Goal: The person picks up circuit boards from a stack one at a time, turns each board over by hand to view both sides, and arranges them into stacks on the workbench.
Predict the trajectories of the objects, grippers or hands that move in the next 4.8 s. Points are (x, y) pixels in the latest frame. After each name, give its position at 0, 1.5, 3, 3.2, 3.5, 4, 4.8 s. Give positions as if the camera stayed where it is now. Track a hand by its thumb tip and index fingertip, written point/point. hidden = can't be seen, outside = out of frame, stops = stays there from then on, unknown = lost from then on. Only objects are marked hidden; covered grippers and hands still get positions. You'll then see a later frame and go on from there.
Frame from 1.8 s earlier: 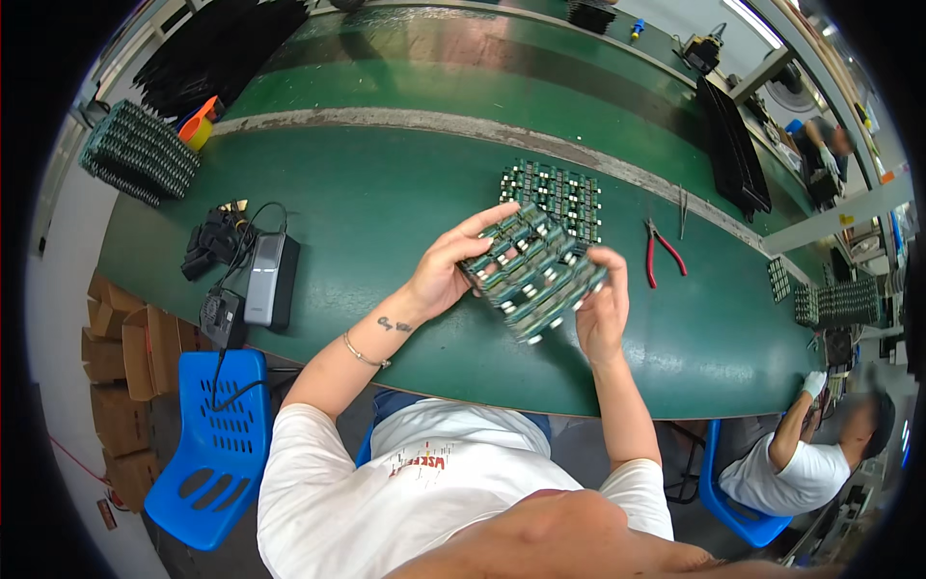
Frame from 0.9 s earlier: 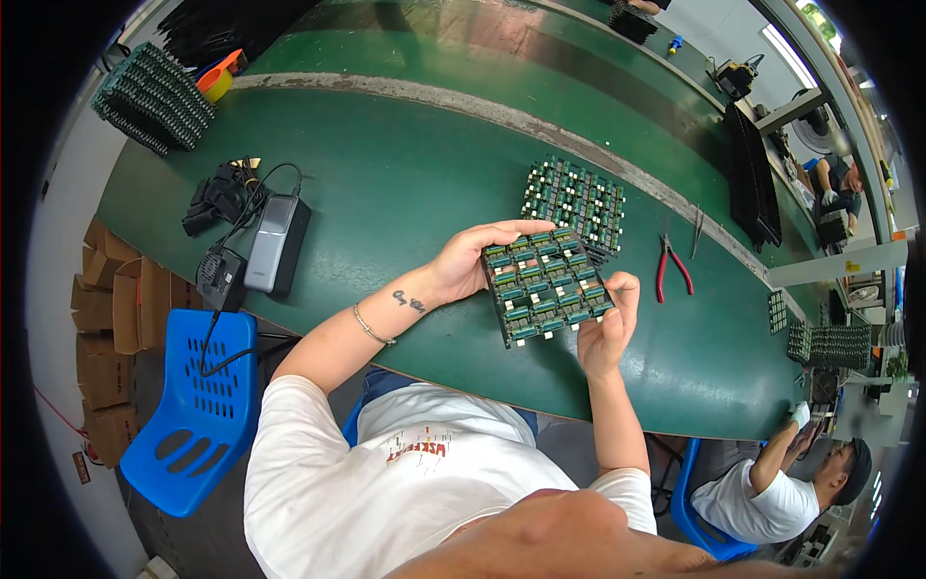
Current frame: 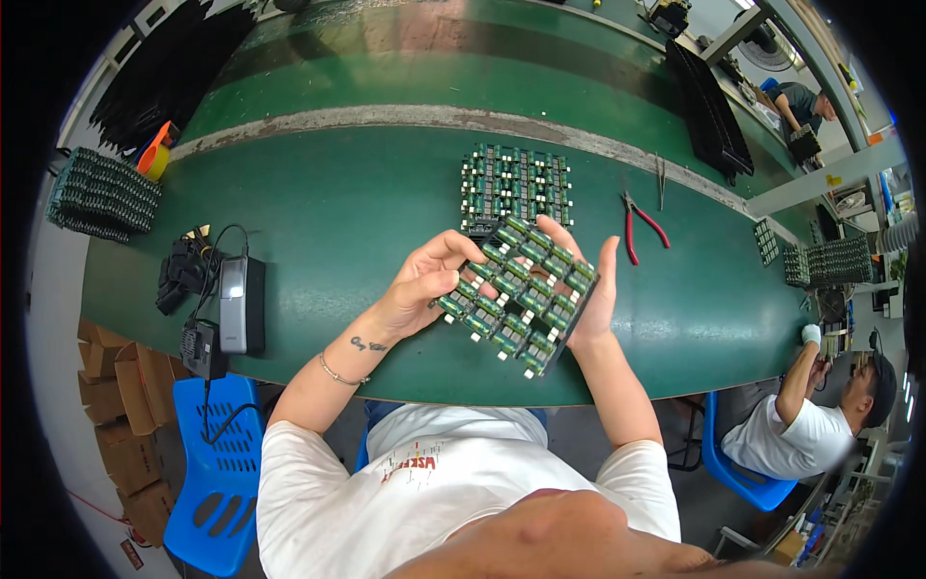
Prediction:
green circuit board panel: (521, 294) (541, 264) (494, 259) (495, 261) (490, 255) (489, 263) (399, 195)
left hand: (456, 285)/(475, 258) (487, 289)/(487, 218) (418, 268)/(476, 233) (421, 271)/(485, 235) (412, 264)/(495, 231) (403, 231)/(491, 220) (361, 185)/(412, 132)
right hand: (613, 233)/(541, 217) (514, 340)/(547, 280) (570, 279)/(554, 290) (574, 279)/(555, 287) (584, 266)/(554, 276) (576, 259)/(550, 276) (577, 250)/(554, 281)

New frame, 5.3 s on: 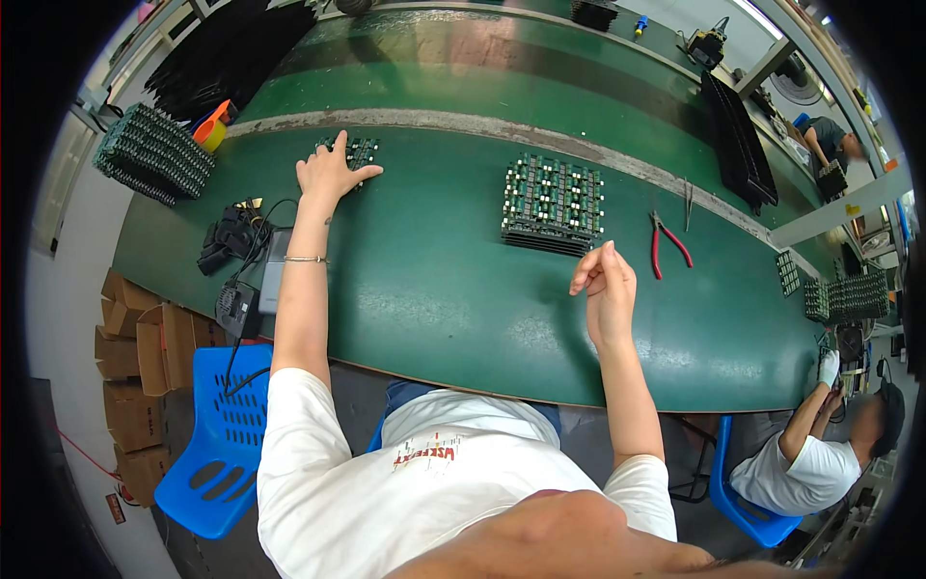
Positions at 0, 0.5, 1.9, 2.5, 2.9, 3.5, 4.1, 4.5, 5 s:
green circuit board panel: (554, 195) (558, 199) (537, 227) (519, 264) (514, 263) (550, 286) (563, 300) (563, 297) (555, 258)
left hand: (378, 168)/(343, 133) (524, 232)/(556, 145) (486, 250)/(489, 191) (479, 238)/(504, 208) (479, 230)/(509, 213) (491, 252)/(516, 233) (511, 315)/(519, 279) (517, 316)/(527, 282) (538, 280)/(543, 238)
right hand: (613, 243)/(589, 269) (642, 235)/(620, 234) unknown

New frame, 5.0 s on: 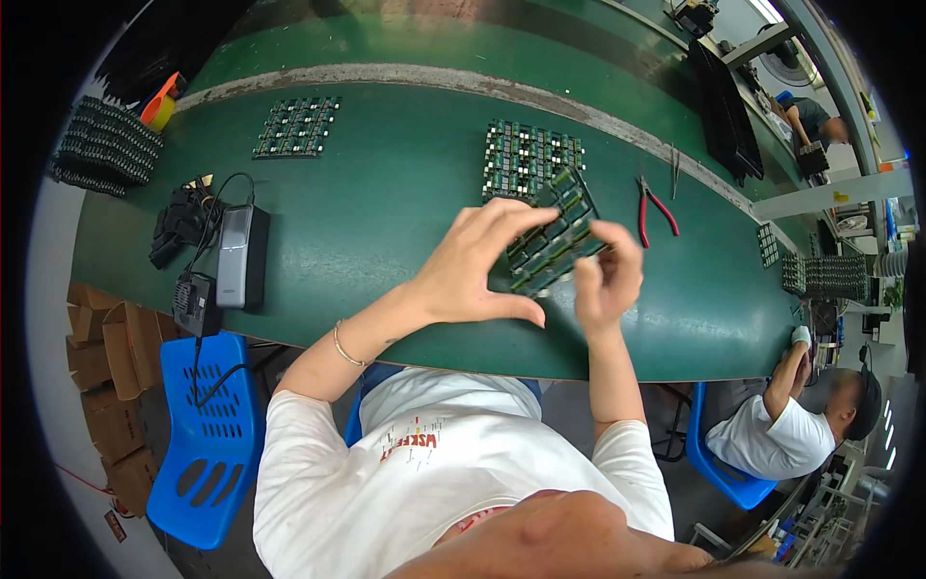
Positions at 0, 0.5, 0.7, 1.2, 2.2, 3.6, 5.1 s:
green circuit board panel: (556, 234) (522, 228) (521, 231) (521, 235) (531, 235) (504, 226) (504, 224)
left hand: (528, 253)/(536, 208) (482, 221)/(501, 202) (465, 209)/(496, 195) (432, 190)/(495, 193) (449, 210)/(509, 204) (429, 166)/(496, 171) (417, 179)/(499, 199)
right hand: (578, 253)/(596, 217) (601, 248)/(605, 210) (592, 242)/(576, 212) (597, 246)/(576, 215) (609, 249)/(581, 227) (579, 225)/(552, 221) (635, 230)/(659, 218)

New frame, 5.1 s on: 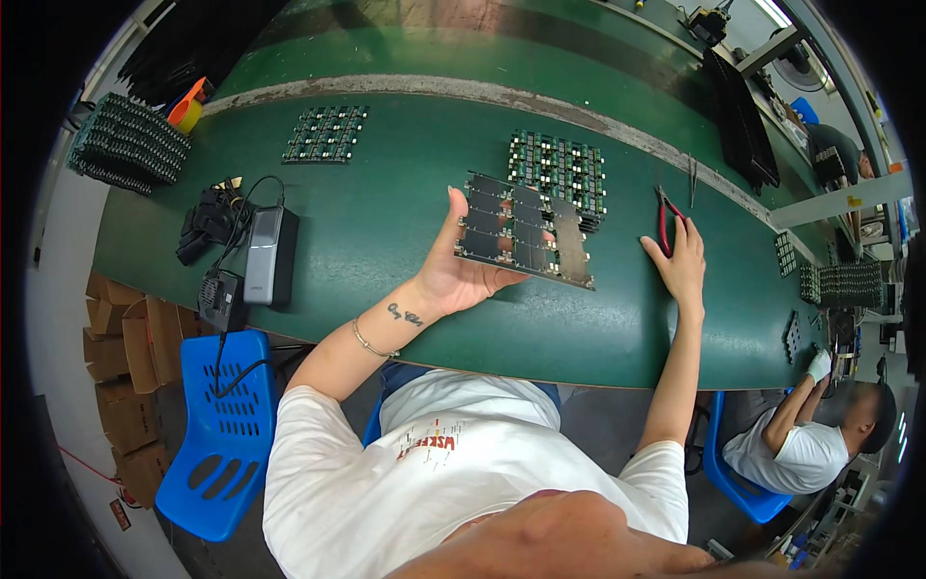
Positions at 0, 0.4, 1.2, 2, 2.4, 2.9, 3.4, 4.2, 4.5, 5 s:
green circuit board panel: (524, 230) (519, 232) (524, 246) (525, 246) (524, 241) (324, 125) (324, 132) stops
green circuit board panel: (558, 172) (558, 172) (558, 172) (558, 172) (558, 172) (558, 172) (558, 172) (555, 186) (558, 192) (553, 204)
red-handled cutting pliers: (668, 216) (665, 206) (588, 243) (648, 235) (657, 211) (669, 221) stops
left hand: (440, 186)/(519, 206) (441, 186)/(522, 201) (464, 194)/(535, 215) (465, 194)/(540, 213) (455, 206)/(530, 206) (355, 103)/(311, 83) (358, 132)/(318, 107) (521, 229)/(546, 126) (523, 237)/(506, 136) (499, 226)/(499, 158)
right hand: (652, 237)/(676, 225) (661, 230)/(684, 210) (589, 253)/(597, 230) (625, 235)/(633, 221) (651, 220)/(662, 204) (636, 219)/(646, 202) unknown

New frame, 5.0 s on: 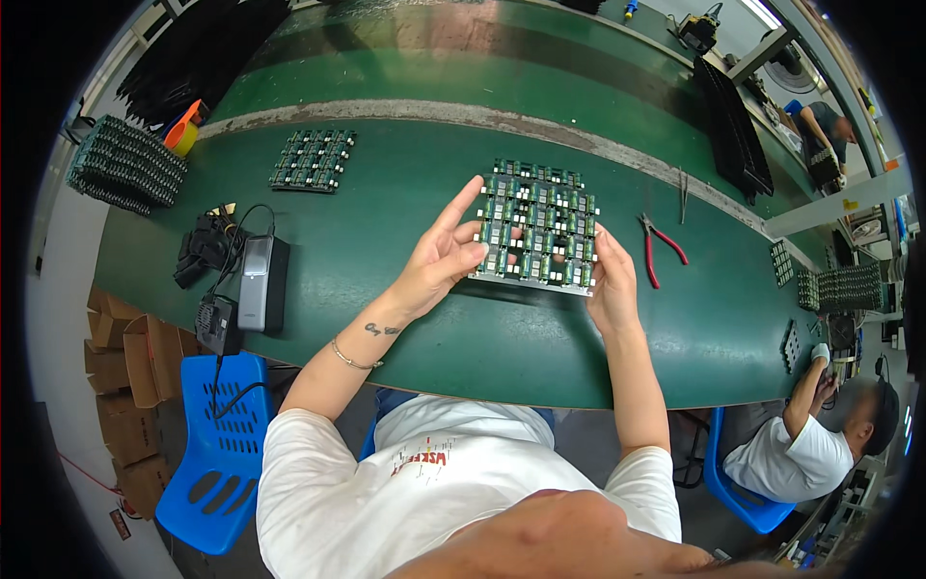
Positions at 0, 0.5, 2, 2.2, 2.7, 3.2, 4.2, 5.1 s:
green circuit board panel: (537, 232) (511, 260) (535, 271) (536, 275) (542, 274) (571, 218) (520, 247) (528, 247)
left hand: (482, 255)/(483, 186) (462, 228)/(489, 199) (469, 263)/(486, 233) (473, 272)/(491, 237) (486, 284)/(505, 245) (502, 262)/(492, 202) (423, 223)/(502, 211) (446, 246)/(512, 216)
right hand: (598, 238)/(577, 219) (550, 296)/(552, 248) (608, 235)/(562, 221) (599, 235)/(558, 222) (582, 237)/(549, 225) (616, 251)/(616, 207) (580, 276)/(568, 260) (596, 263)/(576, 253)

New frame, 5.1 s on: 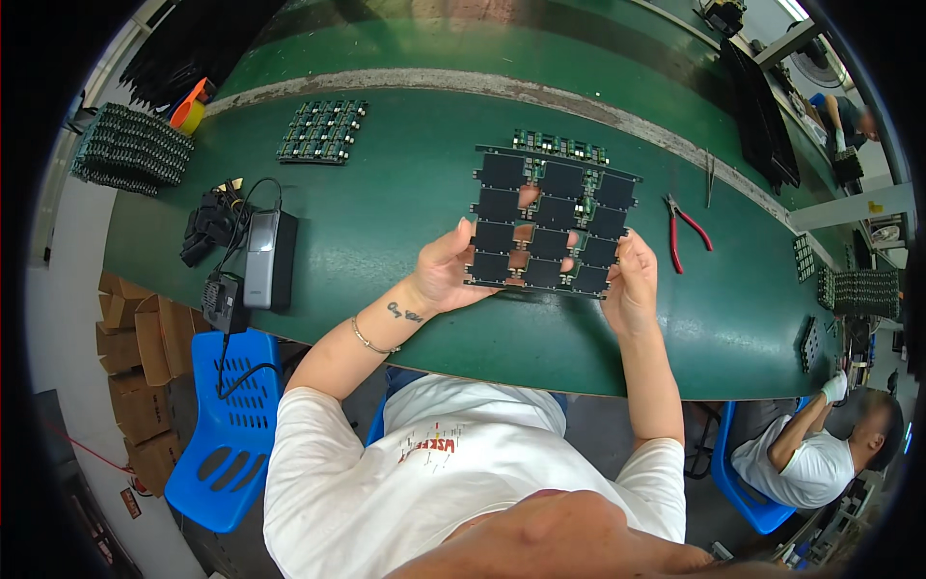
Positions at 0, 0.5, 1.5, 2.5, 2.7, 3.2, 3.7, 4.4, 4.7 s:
green circuit board panel: (551, 223) (549, 226) (531, 225) (356, 91) (294, 57) (329, 127) (332, 127) (316, 131) (316, 131)
green circuit board panel: (560, 148) (560, 148) (560, 148) (582, 191) (582, 189) (580, 192) (579, 193) (573, 199) (557, 191)
left hand: (463, 219)/(534, 189) (466, 229)/(534, 193) (426, 193)/(509, 174) (323, 85)/(347, 39) (334, 74)/(284, 27) (354, 126)/(318, 76) (356, 133)/(319, 85) (513, 223)/(514, 164) (503, 219)/(499, 158)
right hand: (622, 244)/(601, 232) (624, 248)/(600, 230) (641, 214)/(619, 216) (649, 204)/(645, 190) (647, 203)/(642, 189) (642, 203)/(637, 189) (639, 204)/(634, 191) (622, 214)/(619, 190) (615, 215)/(610, 188)

